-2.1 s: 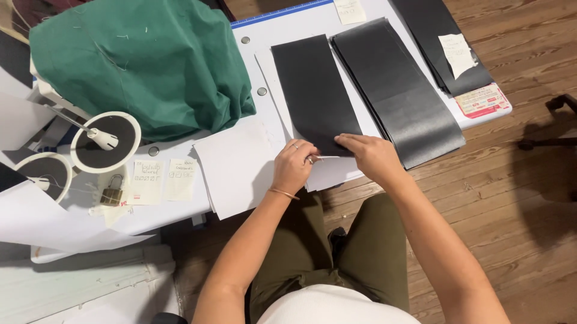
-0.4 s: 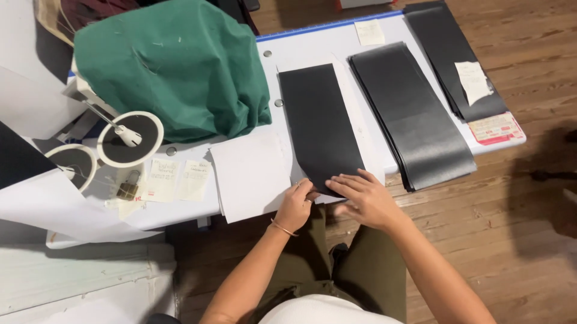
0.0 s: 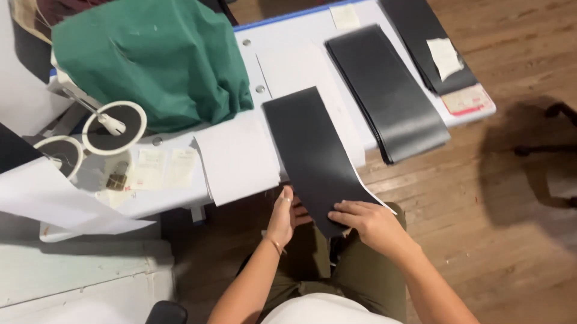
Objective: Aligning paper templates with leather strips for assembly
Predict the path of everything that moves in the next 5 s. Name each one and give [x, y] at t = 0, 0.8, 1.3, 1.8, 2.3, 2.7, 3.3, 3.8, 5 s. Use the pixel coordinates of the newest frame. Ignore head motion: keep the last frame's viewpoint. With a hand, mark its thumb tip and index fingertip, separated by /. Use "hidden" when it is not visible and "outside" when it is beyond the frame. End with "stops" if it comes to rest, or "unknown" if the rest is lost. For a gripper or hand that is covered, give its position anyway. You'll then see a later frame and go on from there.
black leather strip with white paper backing: [316, 160] outside hidden hidden hidden outside outside outside outside
left hand: [289, 187]/[301, 188] outside outside outside outside outside outside outside outside
right hand: [353, 220]/[332, 219] outside outside outside outside outside outside outside outside

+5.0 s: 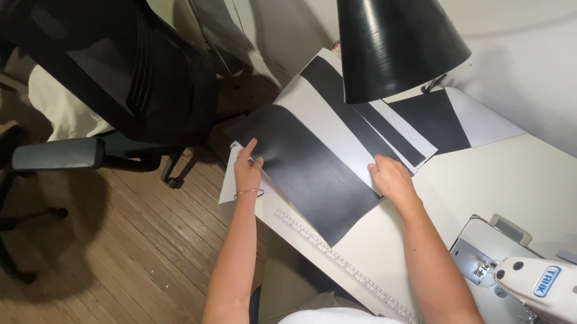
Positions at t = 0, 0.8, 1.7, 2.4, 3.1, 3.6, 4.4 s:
black leather strip with white paper backing: [307, 173] [318, 158] [309, 179] [272, 299] hidden hidden hidden
left hand: [259, 159]/[253, 138] [271, 147]/[269, 124] [247, 203]/[245, 186] outside outside outside outside
right hand: [370, 165]/[374, 169] [377, 163]/[374, 151] [337, 217]/[334, 207] outside outside outside outside

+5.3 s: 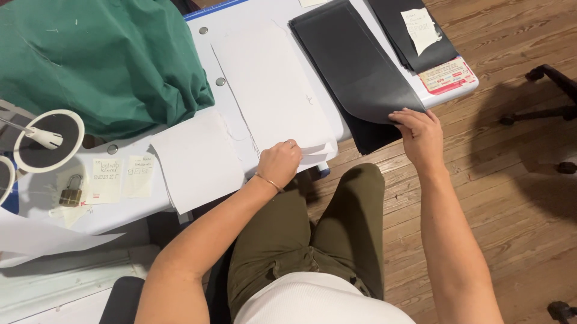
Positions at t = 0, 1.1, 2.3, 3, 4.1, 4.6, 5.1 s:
black leather strip: [356, 65] [335, 61] [262, 103] [374, 233] outside outside outside
white paper template: [273, 92] [274, 96] [299, 92] [311, 239] outside outside outside
left hand: [295, 158]/[293, 158] [277, 169]/[285, 158] [248, 138]/[250, 139] [324, 181]/[320, 162] outside outside outside
right hand: [397, 125]/[390, 117] [361, 116]/[336, 101] [296, 156]/[272, 154] [394, 301]/[365, 300] outside outside outside

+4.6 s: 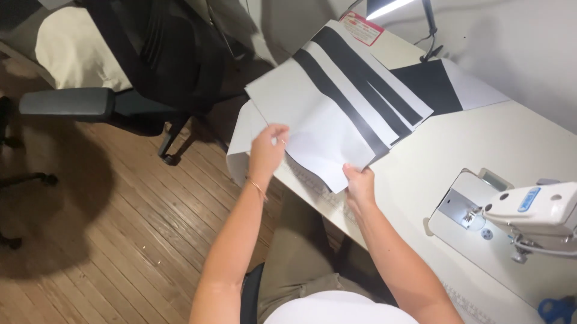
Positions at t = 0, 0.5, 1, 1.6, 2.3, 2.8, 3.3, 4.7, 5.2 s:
black leather strip: [305, 169] [332, 199] [360, 229] [386, 254] [381, 252] [310, 178] stops
white paper template: [311, 126] [313, 124] [356, 167] [369, 189] [364, 187] [365, 185] [363, 186] [368, 175] [368, 171]
left hand: [286, 136]/[287, 130] [296, 166]/[304, 146] [340, 206]/[351, 207] [360, 239]/[376, 236] [375, 229]/[386, 226] [314, 249]/[335, 248] [277, 285]/[296, 286] [359, 227]/[363, 216] [367, 227]/[367, 213]
right hand: [342, 162]/[350, 160] [344, 162]/[347, 162] [404, 215]/[409, 219] [446, 264]/[446, 256] [417, 267]/[409, 252] [414, 261]/[405, 250] [409, 253]/[406, 246] [409, 256]/[412, 246] [395, 260]/[406, 239]

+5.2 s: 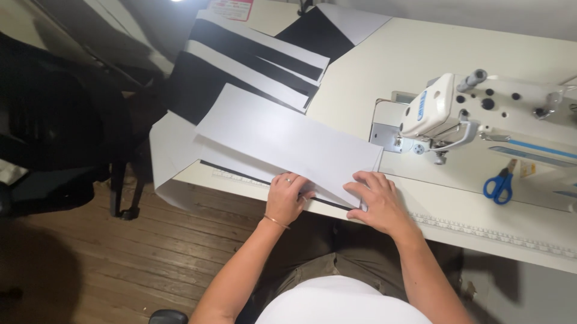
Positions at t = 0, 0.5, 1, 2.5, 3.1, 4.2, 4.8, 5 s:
black leather strip: [242, 175] [242, 175] [242, 175] [242, 175] [317, 161] [314, 172] stops
white paper template: [288, 144] [287, 140] [284, 134] [290, 139] [217, 137] [252, 152] [241, 149] [246, 154]
white paper template: [236, 163] [236, 163] [236, 163] [234, 148] [206, 187] [206, 178] [211, 171] [218, 166]
left hand: [313, 195]/[306, 183] [313, 196]/[307, 187] [313, 197]/[306, 181] [289, 156]/[267, 148] [185, 168]/[169, 160] [250, 178]/[241, 175] [254, 185]/[245, 184] [254, 184]/[248, 183]
right hand: [344, 214]/[348, 190] [354, 195]/[346, 193] [343, 198]/[344, 193] [355, 207]/[355, 213] [360, 163]/[372, 135] [337, 187]/[333, 187] [295, 182]/[289, 181] [284, 184]/[286, 207]

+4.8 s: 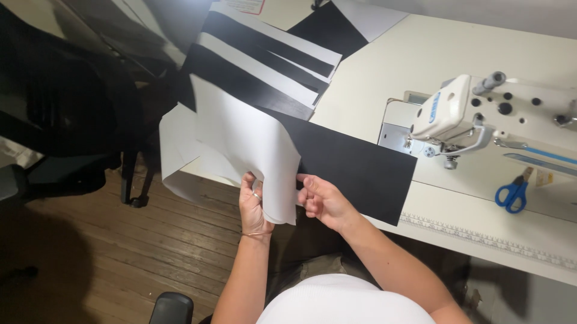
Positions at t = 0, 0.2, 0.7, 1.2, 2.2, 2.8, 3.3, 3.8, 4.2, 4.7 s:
white paper template: [251, 144] [255, 150] [188, 134] [241, 141] [323, 160] [323, 164] [328, 165] [323, 162] stops
white paper template: [221, 165] [228, 160] [106, 166] [175, 155] [195, 128] [202, 108] stops
left hand: [262, 181]/[254, 179] [263, 181]/[256, 179] [196, 180]/[194, 172] [206, 163]/[186, 144] [169, 138]/[170, 111] [249, 130]/[240, 113] [254, 133]/[245, 123] [254, 128]/[246, 122] stops
right hand: [303, 180]/[298, 179] [293, 181]/[293, 204] [297, 179]/[304, 167] [306, 177]/[311, 161] [400, 181]/[400, 177] [404, 192]/[408, 188] [399, 195]/[404, 188] [400, 195]/[409, 181] [400, 197]/[410, 181] [403, 203]/[410, 183]

